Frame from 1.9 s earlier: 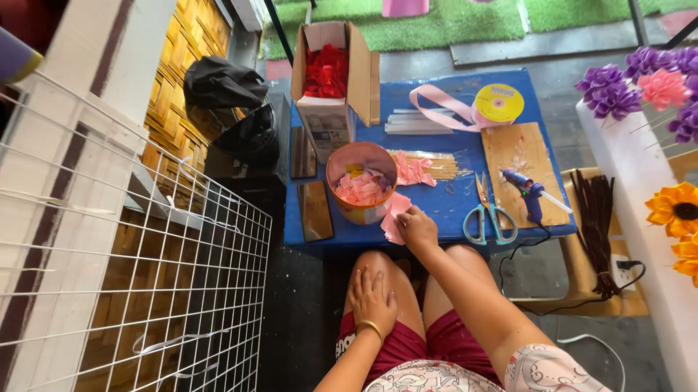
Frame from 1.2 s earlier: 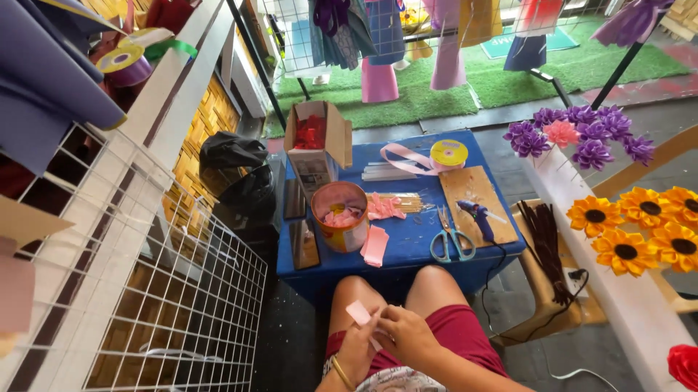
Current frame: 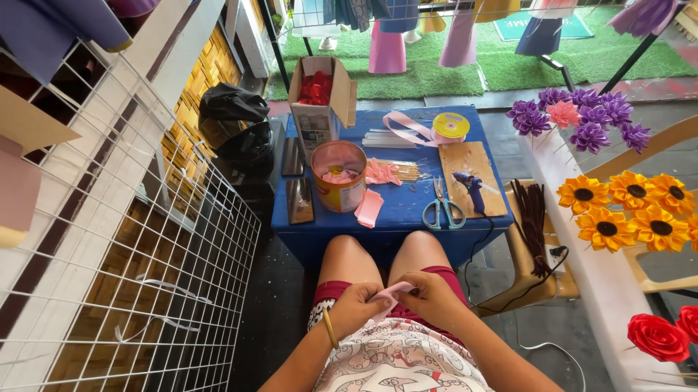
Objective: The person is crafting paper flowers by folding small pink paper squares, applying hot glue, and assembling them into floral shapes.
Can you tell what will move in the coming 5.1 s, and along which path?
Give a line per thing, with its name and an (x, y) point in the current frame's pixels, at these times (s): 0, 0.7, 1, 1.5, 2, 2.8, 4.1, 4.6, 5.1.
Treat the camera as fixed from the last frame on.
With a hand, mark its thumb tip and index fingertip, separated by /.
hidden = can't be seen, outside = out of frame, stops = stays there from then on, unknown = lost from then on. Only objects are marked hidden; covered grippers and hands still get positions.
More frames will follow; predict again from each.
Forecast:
small pink ribbon piece: (389, 296) (389, 302) (390, 299) (396, 303) (406, 290) (405, 284) stops
left hand: (389, 304)/(389, 305) (385, 306)/(386, 299) (386, 312)/(388, 310) (389, 289)/(389, 300) (394, 282)/(398, 293) (396, 279)/(404, 284) (396, 279)/(403, 277) (395, 279)/(404, 277) (390, 273)/(399, 273)
right hand: (399, 300)/(393, 295) (396, 305)/(392, 300) (400, 303)/(394, 293) (409, 299)/(394, 289) (440, 285)/(405, 280) (406, 281)/(410, 290) (411, 275)/(414, 278) (407, 271)/(413, 270) (419, 284)/(395, 271)

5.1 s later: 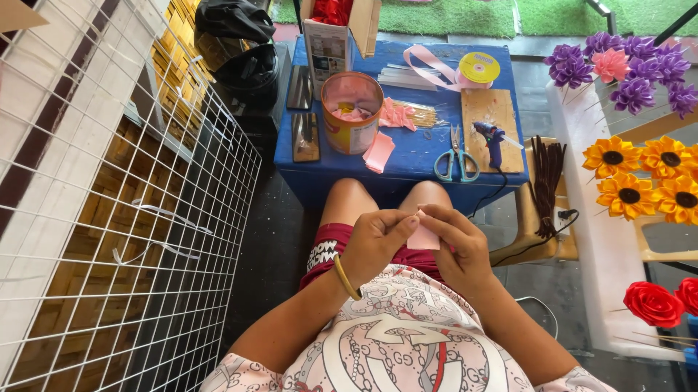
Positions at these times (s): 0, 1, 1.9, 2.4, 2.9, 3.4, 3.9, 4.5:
small pink ribbon piece: (423, 234) (419, 232) (419, 244) (421, 249) (427, 266) (427, 220) (420, 228) (390, 215)
left hand: (412, 221)/(421, 222) (409, 223)/(417, 220) (412, 225)/(416, 230) (413, 225)/(413, 238) (411, 265)/(407, 265) (419, 231)/(420, 233) (406, 234)/(414, 231) (382, 226)/(384, 220)
right hand: (441, 236)/(418, 219) (428, 224)/(426, 223) (420, 230)/(422, 235) (417, 232)/(419, 240) (421, 256)/(426, 257) (429, 230)/(438, 243) (427, 238)/(435, 244) (485, 158)/(505, 161)

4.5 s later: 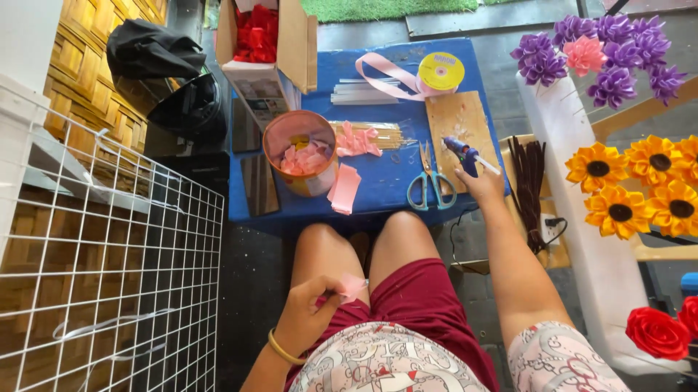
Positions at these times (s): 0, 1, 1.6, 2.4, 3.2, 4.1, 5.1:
small pink ribbon piece: (350, 286) (368, 290) (361, 320) (356, 311) (355, 312) (366, 316) (359, 306)
blue hot glue gun: (462, 152) (451, 308) (436, 326) (446, 320) (440, 317) (455, 317) (482, 220)
left hand: (342, 300)/(343, 294) (354, 299)/(362, 297) (349, 325)/(348, 325) (344, 323)/(345, 322) (346, 320)/(347, 319) (354, 323)/(352, 324) (345, 320)/(348, 315)
right hand: (456, 171)/(478, 170) (441, 318)/(449, 295) (436, 337)/(444, 316) (442, 332)/(453, 312) (436, 325)/(443, 307) (452, 338)/(449, 310) (478, 238)/(480, 227)

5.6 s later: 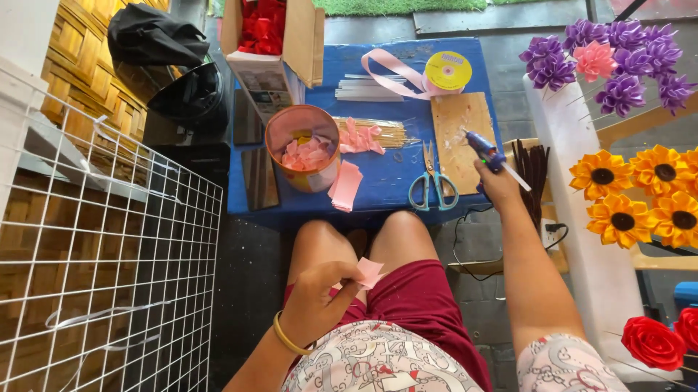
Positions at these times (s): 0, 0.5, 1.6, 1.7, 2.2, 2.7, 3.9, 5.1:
small pink ribbon piece: (369, 272) (378, 269) (380, 326) (380, 329) (380, 340) (381, 320) (296, 256) (339, 261)
blue hot glue gun: (485, 150) (464, 153) (457, 169) (457, 169) (457, 169) (457, 169) (457, 169) (432, 272)
left hand: (357, 287)/(361, 278) (373, 276)/(369, 270) (380, 315)/(383, 314) (381, 318)/(384, 315) (383, 324)/(383, 325) (379, 314)/(382, 304) (296, 261)/(294, 247) (332, 262)/(341, 262)
right hand: (478, 162)/(483, 164) (465, 177)/(482, 172) (384, 321)/(384, 326) (385, 323)/(385, 328) (384, 332)/(391, 342) (388, 316)/(388, 311) (486, 230)/(494, 229) (426, 290)/(427, 279)

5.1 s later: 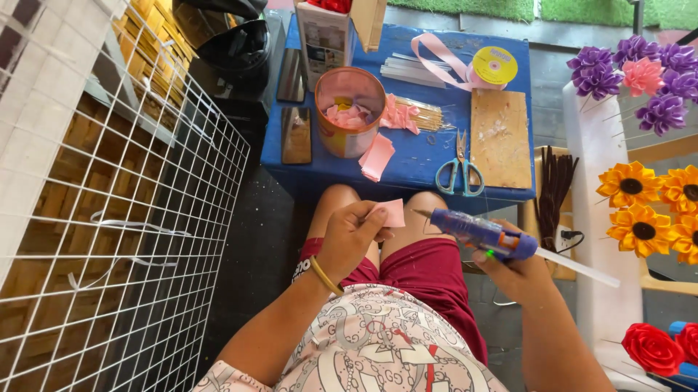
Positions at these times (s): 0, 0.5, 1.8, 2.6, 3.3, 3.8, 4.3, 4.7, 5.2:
small pink ribbon piece: (389, 213) (391, 220) (376, 219) (384, 206) (405, 234) (410, 249) stops
blue hot glue gun: (482, 233) (471, 248) (535, 171) (495, 142) (502, 141) stops
left hand: (384, 212)/(391, 214) (386, 219)/(393, 220) (369, 218)/(378, 222) (380, 205)/(386, 209) (402, 235)/(405, 233) (409, 255)/(416, 255) (411, 262)/(411, 250) (410, 260)/(409, 251) (406, 257)/(405, 253)
right hand: (469, 253)/(471, 244) (461, 270)/(463, 255) (525, 187)/(528, 184) (480, 154)/(497, 157) (437, 254)/(434, 249) (429, 252)/(429, 254) (428, 259)/(442, 234) (417, 256)/(420, 265) (419, 257)/(429, 275)

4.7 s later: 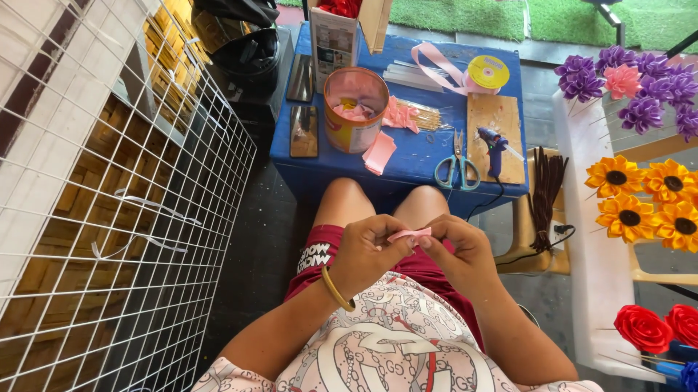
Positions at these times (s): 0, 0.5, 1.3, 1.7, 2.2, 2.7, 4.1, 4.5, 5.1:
small pink ribbon piece: (411, 235) (410, 236) (386, 212) (379, 210) (393, 199) (400, 209) (397, 212) (381, 210) (384, 209)
blue hot glue gun: (493, 140) (493, 140) (493, 140) (494, 139) (509, 187) (479, 229) (492, 191) (525, 145) (500, 141)
left hand: (413, 242)/(412, 235) (409, 240)/(408, 237) (384, 218)/(383, 213) (375, 217)/(376, 209) (391, 202)/(391, 198) (398, 211)/(398, 207) (394, 214)/(396, 209) (377, 216)/(378, 212) (382, 215)/(383, 208)
right hand: (420, 239)/(422, 248) (421, 240)/(431, 258) (530, 174)/(511, 195) (485, 153)/(495, 155) (497, 210)/(497, 201) (470, 252)/(472, 238) (487, 210)/(491, 211) (516, 157)/(519, 155) (490, 163)/(509, 162)

